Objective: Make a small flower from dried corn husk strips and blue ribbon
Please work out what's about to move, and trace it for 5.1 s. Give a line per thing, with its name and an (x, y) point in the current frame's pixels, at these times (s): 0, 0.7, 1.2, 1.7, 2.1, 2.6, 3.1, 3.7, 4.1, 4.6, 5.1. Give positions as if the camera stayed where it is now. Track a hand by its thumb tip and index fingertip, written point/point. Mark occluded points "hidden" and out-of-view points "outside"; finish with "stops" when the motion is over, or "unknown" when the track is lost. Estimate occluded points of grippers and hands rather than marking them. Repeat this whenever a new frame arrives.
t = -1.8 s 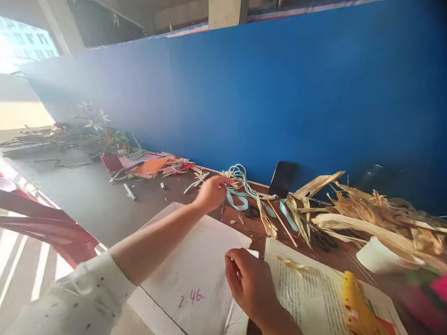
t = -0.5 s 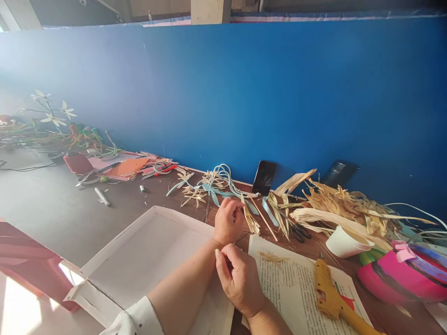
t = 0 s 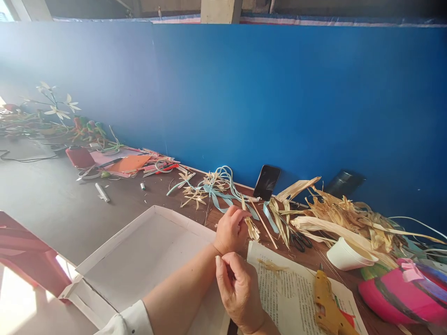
left hand: (241, 223)/(251, 217) (244, 226)/(255, 219) (255, 230)/(261, 223) (265, 230)/(262, 227) (268, 230)/(264, 235) (267, 229)/(261, 234) (269, 229)/(261, 234) (268, 231)/(260, 234) (268, 235)/(257, 237) (268, 234)/(259, 239) (265, 231)/(258, 238)
right hand: (220, 265)/(224, 277) (259, 240)/(258, 248) (263, 229)/(261, 226) (267, 230)/(263, 231) (267, 231)/(265, 230) (266, 231)/(266, 232) (272, 230)/(265, 232) (267, 233)/(267, 237) (268, 234)/(270, 238) (270, 234)/(269, 240) (270, 233)/(269, 232)

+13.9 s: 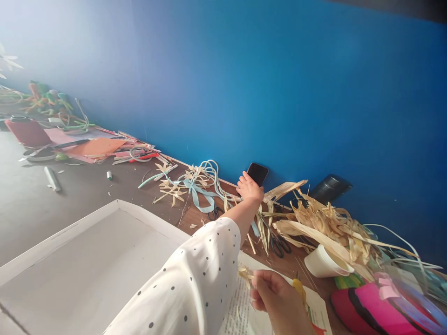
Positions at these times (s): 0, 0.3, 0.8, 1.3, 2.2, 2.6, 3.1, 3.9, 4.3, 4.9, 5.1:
black smartphone: (256, 177) (256, 177) (256, 176) (256, 176) (257, 187) (258, 175) (250, 172) (247, 173) stops
folded dried corn husk strip: hidden hidden hidden hidden (238, 237) (238, 237) (236, 233) (234, 226) (231, 218) stops
left hand: (262, 187)/(245, 171) (264, 186)/(243, 169) (263, 184)/(243, 169) (262, 185)/(244, 169) (265, 212)/(240, 180) (262, 200)/(239, 169) (253, 186)/(237, 165) (248, 182)/(235, 163) (224, 189)/(240, 188) (222, 180)/(239, 175) (221, 186)/(237, 182)
right hand: (255, 274)/(255, 277) (264, 249)/(268, 262) (246, 248)/(250, 266) (245, 249)/(249, 266) (275, 229)/(268, 219) (263, 217)/(257, 210) unknown

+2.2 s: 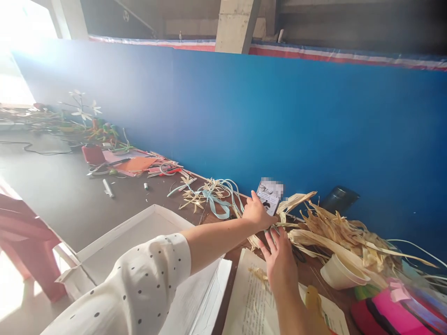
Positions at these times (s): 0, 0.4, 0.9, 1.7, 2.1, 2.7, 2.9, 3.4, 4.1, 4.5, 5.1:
black smartphone: (268, 196) (268, 186) (261, 185) (258, 185) stops
folded dried corn husk strip: (254, 241) (254, 241) (252, 237) (249, 231) (245, 223) stops
left hand: (276, 219)/(252, 190) (273, 208)/(251, 181) (265, 197)/(249, 178) (260, 193)/(247, 176) (238, 199)/(252, 198) (236, 191)/(251, 186) (235, 196)/(250, 192) (237, 199)/(250, 197) (237, 199)/(249, 198) (237, 199)/(249, 198) (240, 200)/(253, 199)
right hand: (285, 231)/(280, 225) (275, 222)/(269, 217) unknown

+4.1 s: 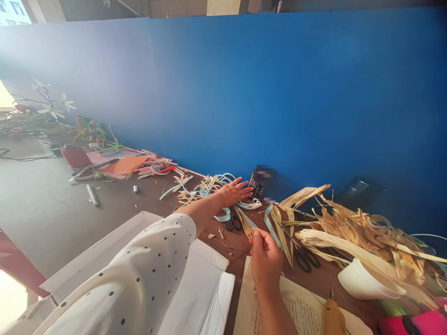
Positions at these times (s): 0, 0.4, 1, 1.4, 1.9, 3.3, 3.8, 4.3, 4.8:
left hand: (239, 197)/(252, 195) (239, 197)/(252, 195) (242, 199)/(257, 197) (243, 198)/(258, 197) (245, 198)/(258, 197) (246, 201)/(261, 200) (239, 196)/(257, 195) (231, 193)/(240, 183) (252, 238)/(250, 221)

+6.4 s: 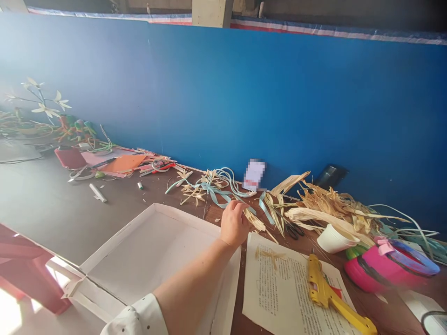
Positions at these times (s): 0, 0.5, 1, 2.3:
folded dried corn husk strip: (256, 221) (254, 221) (253, 219) (234, 195)
left hand: (240, 216)/(249, 207) (242, 217)/(251, 209) (233, 212)/(240, 204) (234, 205)/(232, 200)

